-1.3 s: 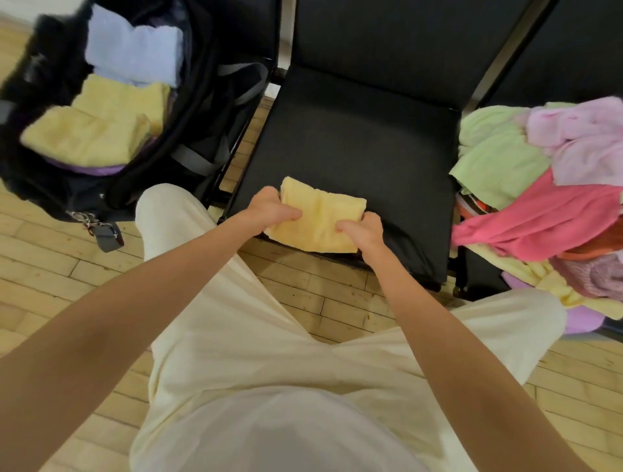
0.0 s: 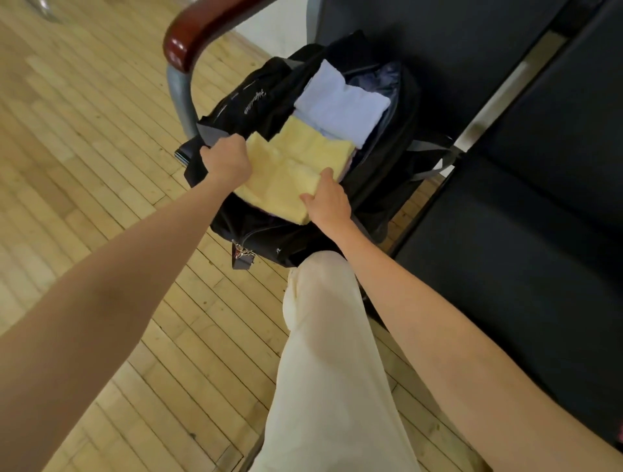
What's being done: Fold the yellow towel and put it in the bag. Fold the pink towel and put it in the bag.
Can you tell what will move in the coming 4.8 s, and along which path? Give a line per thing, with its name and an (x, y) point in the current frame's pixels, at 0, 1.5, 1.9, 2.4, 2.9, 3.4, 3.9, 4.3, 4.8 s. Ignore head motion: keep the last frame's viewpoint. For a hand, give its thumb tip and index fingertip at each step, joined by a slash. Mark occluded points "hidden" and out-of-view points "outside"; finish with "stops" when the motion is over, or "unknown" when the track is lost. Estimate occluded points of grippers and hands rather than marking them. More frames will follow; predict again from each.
folded yellow towel: (278, 182) hidden hidden hidden (267, 174) stops
light pink towel: outside outside outside outside outside (580, 339) (516, 319) (519, 292) (561, 317)
left hand: (233, 164)/(239, 162) outside outside outside outside (532, 289)/(540, 301) (469, 253)/(464, 255) (521, 226)/(524, 190) (589, 325)/(581, 314)
right hand: (303, 194)/(320, 181) outside outside outside outside (488, 382)/(499, 358) (504, 372)/(506, 369) outside outside

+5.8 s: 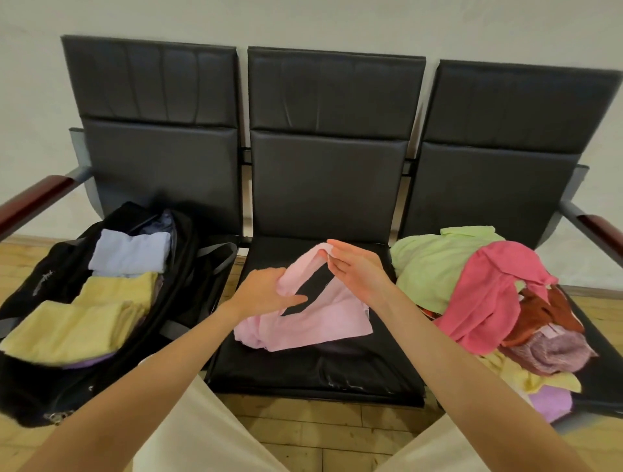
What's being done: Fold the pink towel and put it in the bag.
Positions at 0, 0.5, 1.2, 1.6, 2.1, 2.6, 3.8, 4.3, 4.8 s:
light pink towel: (316, 316) (311, 310) (306, 308) (303, 314) (307, 313) (301, 312) (309, 300) (309, 296) (339, 219)
left hand: (303, 298)/(290, 283) (256, 306)/(261, 298) (255, 290)/(257, 298) (245, 301)/(250, 300) (250, 305)/(254, 304) (244, 328)/(257, 319) (209, 226)/(215, 219) (228, 221)/(235, 226) (264, 168)/(275, 167)
right hand: (331, 249)/(330, 240) (341, 261)/(342, 254) (353, 270)/(348, 264) (351, 335)/(345, 339) (342, 347)/(341, 344) (351, 319)/(352, 322) (398, 267)/(392, 255) (376, 266)/(383, 257) (414, 192)/(410, 191)

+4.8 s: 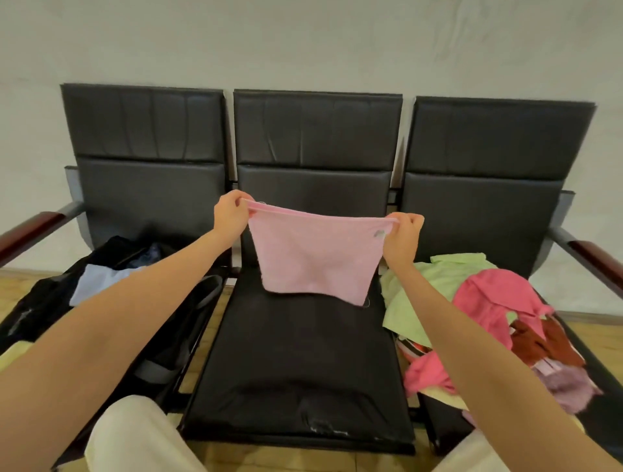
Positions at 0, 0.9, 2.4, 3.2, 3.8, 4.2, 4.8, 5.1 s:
light pink towel: (317, 253) (295, 365) (299, 370) (277, 375) (274, 373) (280, 376) (287, 389) (290, 385)
left hand: (241, 203)/(253, 203) (209, 409)/(208, 417) (346, 430)/(338, 431) (245, 419)/(236, 425) (229, 422)/(229, 401) (251, 445)/(255, 407) (254, 421)/(248, 431) (258, 382)/(265, 384)
right hand: (391, 225)/(388, 223) (363, 413)/(355, 409) (373, 331)/(379, 320) (282, 310)/(283, 311) (286, 382)/(288, 374) (304, 449)/(293, 435) (318, 408)/(321, 413) (323, 387)/(326, 386)

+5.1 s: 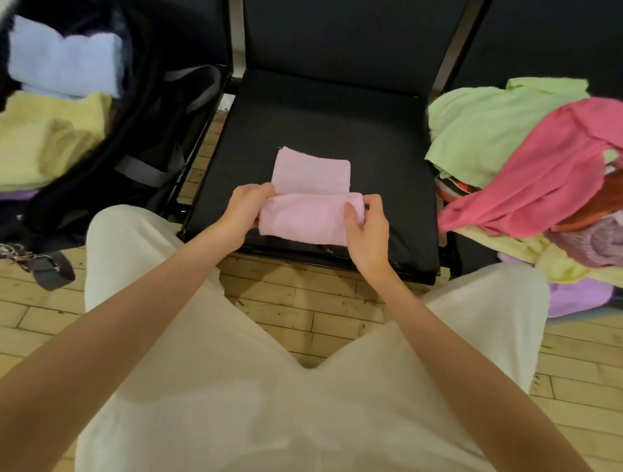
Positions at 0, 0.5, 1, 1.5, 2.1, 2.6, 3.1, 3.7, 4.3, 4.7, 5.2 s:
light pink towel: (311, 200) (310, 196) (310, 194) (313, 186) (312, 184) (266, 180) (1, 90) outside outside stops
left hand: (271, 191)/(279, 196) (281, 190)/(274, 186) (288, 227)/(292, 203) (280, 183)/(276, 189) (282, 179)/(263, 171) (238, 170)/(221, 167) outside outside (202, 156)/(199, 121) (376, 188)/(389, 155) (517, 174)/(502, 165)
right hand: (351, 206)/(353, 206) (345, 198)/(354, 201) (338, 238)/(334, 208) (348, 196)/(350, 201) (331, 184)/(345, 182) (287, 177)/(301, 169) (40, 108)/(15, 91) (14, 148)/(11, 132) (269, 170)/(267, 142) (477, 208)/(481, 182) (567, 168)/(583, 139)

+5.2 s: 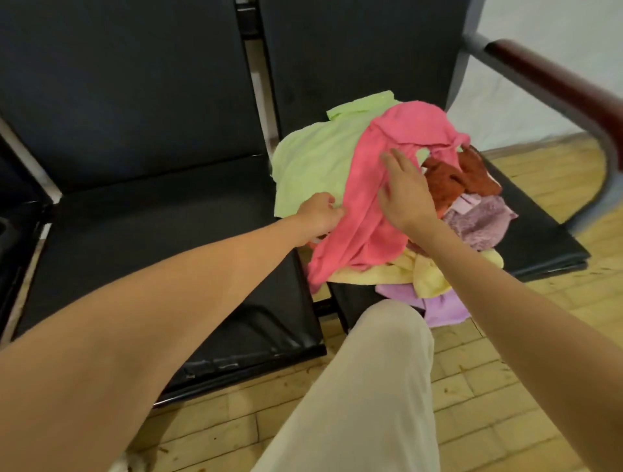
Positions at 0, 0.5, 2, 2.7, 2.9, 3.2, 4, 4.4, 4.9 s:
bright coral-pink towel: (375, 190) (362, 180) (70, 327) (23, 327) (1, 326) outside outside outside outside
left hand: (347, 206)/(337, 200) (331, 163)/(331, 178) (100, 286)/(115, 288) outside outside outside outside outside outside
right hand: (388, 184)/(388, 152) (383, 171)/(388, 133) (120, 273)/(115, 280) (214, 265)/(211, 266) (207, 250)/(207, 257) (213, 255)/(213, 273) (101, 357)/(114, 374) (89, 349)/(102, 351) (176, 276)/(172, 275)

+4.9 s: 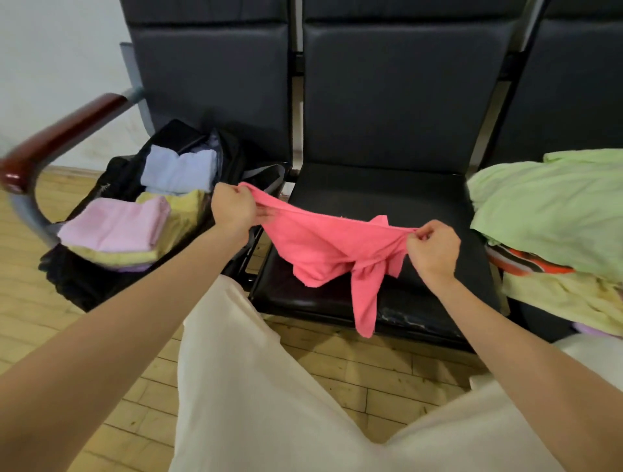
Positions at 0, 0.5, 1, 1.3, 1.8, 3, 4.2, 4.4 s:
bright coral-pink towel: (336, 248) (356, 267) (364, 207) (362, 206) (380, 152) (363, 245) (355, 251) (371, 253)
left hand: (239, 189)/(247, 195) (265, 236)/(255, 246) (187, 34)/(201, 63) (166, 7)/(155, 21) (255, 20)/(278, 45) (285, 272)/(283, 259) (421, 299)/(414, 293) (435, 302)/(426, 292)
right hand: (418, 240)/(413, 239) (460, 237)/(455, 237) (540, 136)/(540, 122) (562, 121)/(541, 119) (544, 66)/(529, 69) (425, 293)/(419, 286) (443, 227)/(458, 220) (456, 212)/(456, 225)

